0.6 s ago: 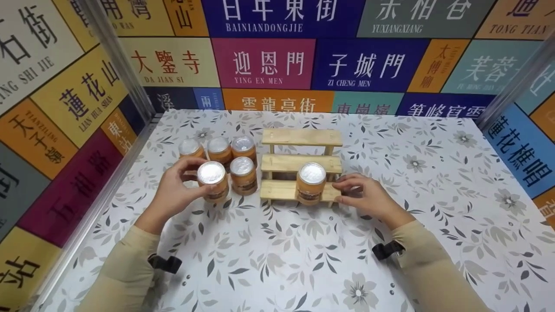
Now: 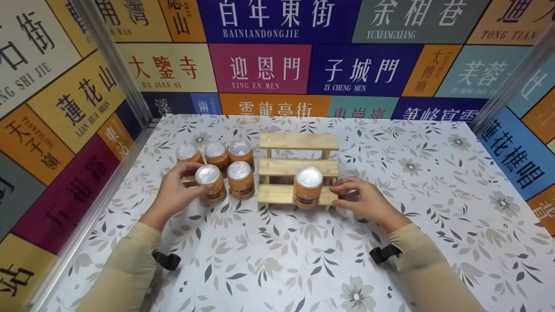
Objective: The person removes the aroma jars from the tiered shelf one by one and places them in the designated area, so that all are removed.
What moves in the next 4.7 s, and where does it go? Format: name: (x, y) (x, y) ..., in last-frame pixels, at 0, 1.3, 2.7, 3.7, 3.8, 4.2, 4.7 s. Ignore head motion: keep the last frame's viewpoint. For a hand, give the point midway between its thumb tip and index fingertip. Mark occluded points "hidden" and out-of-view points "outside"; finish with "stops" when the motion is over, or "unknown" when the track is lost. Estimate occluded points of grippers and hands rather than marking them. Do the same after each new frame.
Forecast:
left hand: (212, 172) (214, 171) (282, 179) (310, 177) stops

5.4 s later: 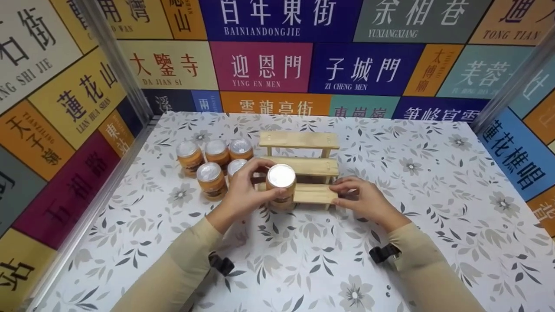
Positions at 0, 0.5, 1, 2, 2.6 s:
orange aroma jar with silver lid: (281, 185) (246, 175) (204, 169) (175, 172) (183, 180)
left hand: (285, 174) (251, 165) (206, 158) (176, 160) (184, 168)

